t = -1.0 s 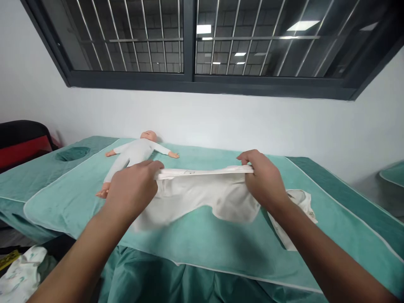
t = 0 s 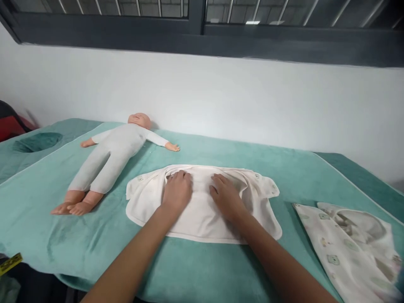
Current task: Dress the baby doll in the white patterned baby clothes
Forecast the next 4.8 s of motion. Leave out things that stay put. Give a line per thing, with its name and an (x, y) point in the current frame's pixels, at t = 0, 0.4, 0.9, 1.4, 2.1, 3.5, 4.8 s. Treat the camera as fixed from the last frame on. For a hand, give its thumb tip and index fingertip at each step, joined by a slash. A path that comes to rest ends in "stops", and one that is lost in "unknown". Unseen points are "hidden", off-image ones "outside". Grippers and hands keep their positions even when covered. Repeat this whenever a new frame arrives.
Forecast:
white patterned baby shirt: (202, 204) (203, 187) (202, 183) (203, 183) (201, 190) (205, 191) (181, 178)
left hand: (189, 182)/(190, 181) (188, 170)/(189, 158) (192, 166)/(190, 158) (193, 203)/(193, 185) (162, 209)/(167, 208) (153, 173)/(151, 166) (105, 141)/(111, 148)
right hand: (214, 186)/(210, 180) (214, 176)/(219, 159) (211, 169)/(217, 159) (212, 212)/(211, 190) (242, 219)/(239, 220) (252, 181)/(253, 175) unknown

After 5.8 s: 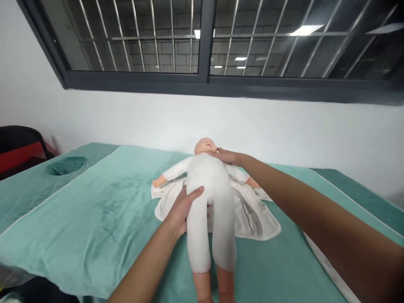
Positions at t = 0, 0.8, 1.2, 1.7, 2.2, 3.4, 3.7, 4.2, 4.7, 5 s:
baby doll: (209, 183) (221, 200) (217, 199) (218, 204) (221, 203) (215, 195) (213, 195) (207, 197) (201, 192) (197, 190)
white patterned baby shirt: (239, 205) (208, 206) (198, 204) (198, 202) (203, 200) (226, 200) (236, 207) (238, 210) (234, 209) (242, 203)
left hand: (203, 187)/(201, 182) (199, 199)/(203, 195) (184, 185)/(182, 181) (174, 181)/(174, 182) (195, 177)/(194, 181) (216, 172)/(217, 172) (212, 180)/(209, 174) (243, 186)/(245, 177) (235, 180)/(239, 179) (235, 180)/(234, 178)
right hand: (207, 152)/(209, 151) (184, 188)/(186, 183) (190, 175)/(189, 174) (193, 179)/(195, 179) (196, 175)/(195, 176) (221, 169)/(221, 178) (236, 175)/(240, 187) (259, 169)/(248, 177) (246, 183)/(249, 187) (260, 166)/(255, 172)

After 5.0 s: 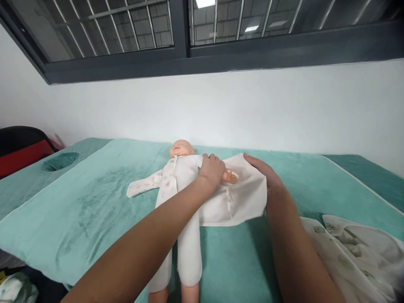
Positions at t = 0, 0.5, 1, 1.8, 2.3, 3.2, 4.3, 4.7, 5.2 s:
baby doll: (182, 183) (189, 187) (173, 211) stops
white patterned baby shirt: (218, 200) (203, 193) (185, 192) (166, 204) stops
white patterned baby pants: (357, 257) (357, 257) (357, 257) (354, 253) (216, 199) (179, 208) (196, 257) (163, 258) (169, 271)
left hand: (219, 172)/(220, 170) (209, 151)/(209, 155) (187, 165)/(195, 158) (192, 220)/(196, 202) (152, 249)/(168, 224) (49, 219)/(24, 177) unknown
right hand: (243, 156)/(239, 163) (199, 174)/(197, 168) (198, 185)/(195, 188) (310, 247)/(315, 253) (162, 240)/(169, 190) unknown

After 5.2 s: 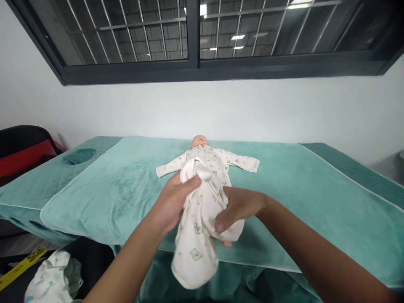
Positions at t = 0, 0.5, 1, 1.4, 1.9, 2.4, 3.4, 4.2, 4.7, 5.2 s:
white patterned baby pants: (202, 221) (210, 218) (232, 264) (226, 258) (220, 232) (230, 227) (218, 204) (211, 208) (212, 212) (210, 207)
left hand: (200, 175)/(202, 164) (210, 200)/(216, 193) (229, 245)/(235, 245) (221, 234)/(225, 231) (228, 200)/(230, 201) (230, 209)/(229, 199) (221, 171)/(217, 176) (209, 173)/(210, 177) (205, 190)/(204, 192) (209, 179)/(208, 181)
right hand: (215, 204)/(204, 204) (225, 203)/(210, 196) (237, 254)/(221, 245) (232, 244)/(232, 245) (230, 210)/(227, 200) (239, 208)/(236, 206) (230, 184)/(228, 179) (212, 193)/(210, 190) (214, 192)/(216, 195) (210, 184)/(207, 185)

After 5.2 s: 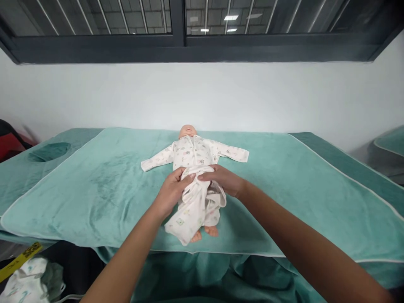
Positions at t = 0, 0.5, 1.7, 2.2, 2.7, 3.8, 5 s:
white patterned baby shirt: (194, 153) (194, 153) (194, 153) (194, 153) (194, 153) (194, 153) (209, 161)
white patterned baby pants: (197, 204) (199, 207) (193, 204) (198, 203) (194, 233) (189, 211) (190, 205)
left hand: (196, 174)/(195, 176) (188, 169)/(193, 169) (186, 170)/(194, 172) (185, 182)/(186, 177) (180, 238)/(179, 230) (170, 195)/(170, 194) (143, 169)/(147, 170)
right hand: (197, 179)/(194, 179) (202, 184)/(196, 186) (195, 202)/(187, 196) (187, 190)/(183, 186) (192, 210)/(191, 208) (187, 212)/(180, 199) (242, 162)/(246, 166)

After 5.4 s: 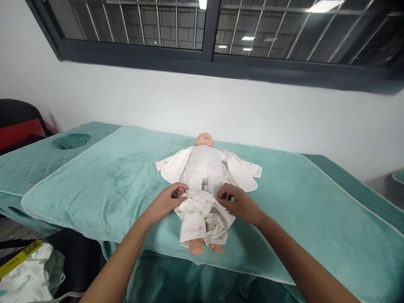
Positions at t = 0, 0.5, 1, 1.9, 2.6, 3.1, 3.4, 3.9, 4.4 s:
white patterned baby pants: (204, 216) (205, 209) (206, 201) (205, 191) (207, 195) (207, 198) (207, 199) (208, 198) (209, 195)
left hand: (189, 196)/(189, 193) (191, 179)/(188, 181) (191, 160)/(189, 162) (192, 150)/(192, 150) (191, 155)/(192, 158) (188, 169)/(188, 167) (191, 176)/(193, 172) (192, 172)/(191, 171) (195, 167)/(193, 163)
right hand: (218, 199)/(220, 201) (222, 184)/(228, 188) (220, 160)/(225, 166) (213, 148)/(214, 152) (216, 150)/(217, 154) (224, 167)/(226, 172) (226, 172)/(224, 170) (223, 172)/(222, 173) (222, 165)/(222, 166)

